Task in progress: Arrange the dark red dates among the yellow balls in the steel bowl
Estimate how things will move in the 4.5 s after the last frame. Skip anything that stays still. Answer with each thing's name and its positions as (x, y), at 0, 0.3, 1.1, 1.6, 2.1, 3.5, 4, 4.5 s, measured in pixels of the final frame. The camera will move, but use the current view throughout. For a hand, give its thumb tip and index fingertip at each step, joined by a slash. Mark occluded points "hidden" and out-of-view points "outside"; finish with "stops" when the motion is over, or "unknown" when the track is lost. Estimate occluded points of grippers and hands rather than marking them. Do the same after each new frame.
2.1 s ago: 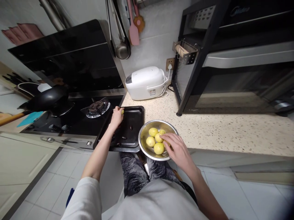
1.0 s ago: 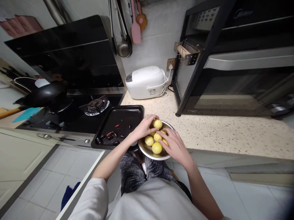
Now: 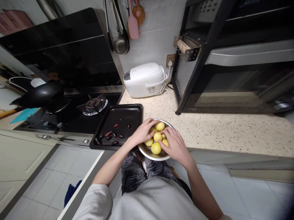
left hand: (154, 132)/(162, 122) (155, 133)/(161, 123) (152, 136)/(157, 128) (133, 130)/(136, 124) (118, 136)/(113, 130) (120, 130)/(122, 129) (120, 131)/(122, 130) (148, 145)/(152, 140)
right hand: (159, 139)/(160, 136) (159, 140)/(160, 136) (161, 138)/(160, 134) (163, 138)/(159, 134) (160, 139)/(157, 136) (158, 142)/(154, 140) (158, 143)/(153, 141) (153, 147)/(148, 141)

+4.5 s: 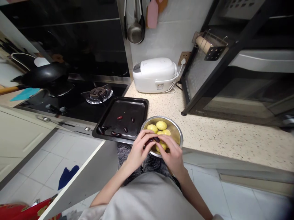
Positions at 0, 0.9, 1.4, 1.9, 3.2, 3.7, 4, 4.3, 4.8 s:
dark date: (156, 139) (167, 130) (167, 129) (167, 131) (168, 127) (168, 128) (166, 129) stops
dark red date: hidden hidden hidden hidden (150, 139) (153, 141) stops
left hand: (154, 141)/(159, 137) (154, 142)/(159, 137) (154, 139)/(162, 134) (153, 140)/(162, 135) (153, 140)/(154, 137) (157, 142)/(157, 141) (157, 143)/(158, 142) (158, 143)/(158, 141) (161, 145)/(157, 135)
right hand: (159, 143)/(155, 137) (168, 133)/(165, 128) (168, 135)/(165, 129) (168, 134)/(167, 126) (173, 129)/(167, 125) (172, 130)/(168, 128) (170, 130)/(168, 129) (170, 129)/(166, 129) (163, 146)/(156, 144)

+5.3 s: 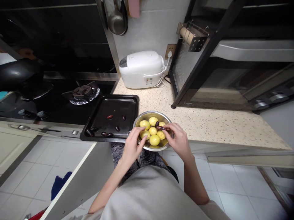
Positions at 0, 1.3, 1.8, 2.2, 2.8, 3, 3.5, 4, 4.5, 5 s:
dark date: (117, 128) (124, 127) (156, 134) stops
dark date: (110, 134) (110, 134) (110, 134) (110, 134) (110, 133) (111, 134) (116, 133) (150, 133) stops
left hand: (146, 136)/(147, 130) (126, 130)/(125, 125) (145, 138)/(144, 132) (107, 127)/(108, 122) (107, 131)/(111, 129) (111, 132)/(115, 131) (118, 129)/(118, 130) (151, 134)/(152, 136) (133, 130)/(135, 129) (110, 132)/(109, 134)
right hand: (165, 130)/(162, 130) (160, 134)/(157, 133) (158, 137)/(154, 134) (158, 133)/(158, 132) (158, 134)/(159, 132) (159, 134)/(159, 132) (161, 133)/(159, 133) (164, 133)/(161, 133) (161, 133)/(160, 132) (160, 133)/(159, 132)

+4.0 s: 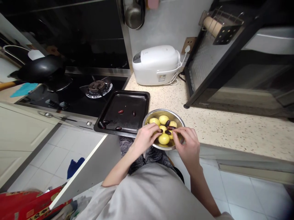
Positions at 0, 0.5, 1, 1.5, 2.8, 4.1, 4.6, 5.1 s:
dark date: (119, 128) (119, 128) (116, 128) (121, 129) (158, 126) stops
long dark date: (102, 125) (102, 125) hidden hidden hidden (107, 121) (149, 115) (163, 119)
left hand: (161, 133)/(162, 134) (143, 127)/(145, 125) (120, 126)/(119, 128) (121, 129)/(125, 129) (158, 127)/(163, 122) (108, 122)/(108, 122) (151, 118)/(151, 115) (163, 121)/(166, 120)

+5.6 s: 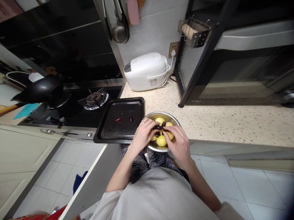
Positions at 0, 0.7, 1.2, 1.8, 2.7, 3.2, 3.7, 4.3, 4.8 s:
red date: (118, 120) (118, 120) hidden hidden hidden (151, 131) (152, 131) (152, 131) hidden
small dark date: (131, 119) (131, 119) (131, 119) hidden hidden (164, 132) (162, 131) (161, 130) hidden
left hand: (159, 129)/(161, 126) (159, 127)/(165, 124) (125, 120)/(127, 115) (129, 122)/(135, 118) (156, 134)/(162, 128) (155, 134)/(157, 128) (154, 133)/(157, 132) (153, 133)/(154, 127) (167, 142)/(165, 120)
right hand: (165, 132)/(163, 130) (168, 133)/(165, 131) (168, 133)/(165, 131) (168, 133)/(164, 131) (159, 136)/(159, 133) (164, 132)/(162, 131) (164, 133)/(162, 131) (176, 130)/(172, 129) (171, 134)/(170, 126)

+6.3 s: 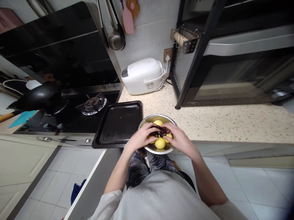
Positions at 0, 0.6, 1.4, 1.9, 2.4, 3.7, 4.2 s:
steel bowl: (158, 134) (158, 134) (158, 134) (158, 134) (155, 134) (124, 104) (123, 112)
handful of dark red dates: (160, 131) (159, 132) (120, 135) (108, 138) (100, 147) stops
left hand: (159, 139)/(162, 133) (160, 139)/(161, 133) (128, 136)/(128, 131) (116, 138)/(118, 135) (123, 133)/(121, 126) (128, 103)/(125, 95) (128, 106)/(131, 100)
right hand: (166, 135)/(160, 128) (165, 135)/(160, 128) (134, 132)/(127, 127) (121, 136)/(116, 134) (154, 127)/(155, 121) (125, 106)/(122, 99) (119, 119)/(111, 114)

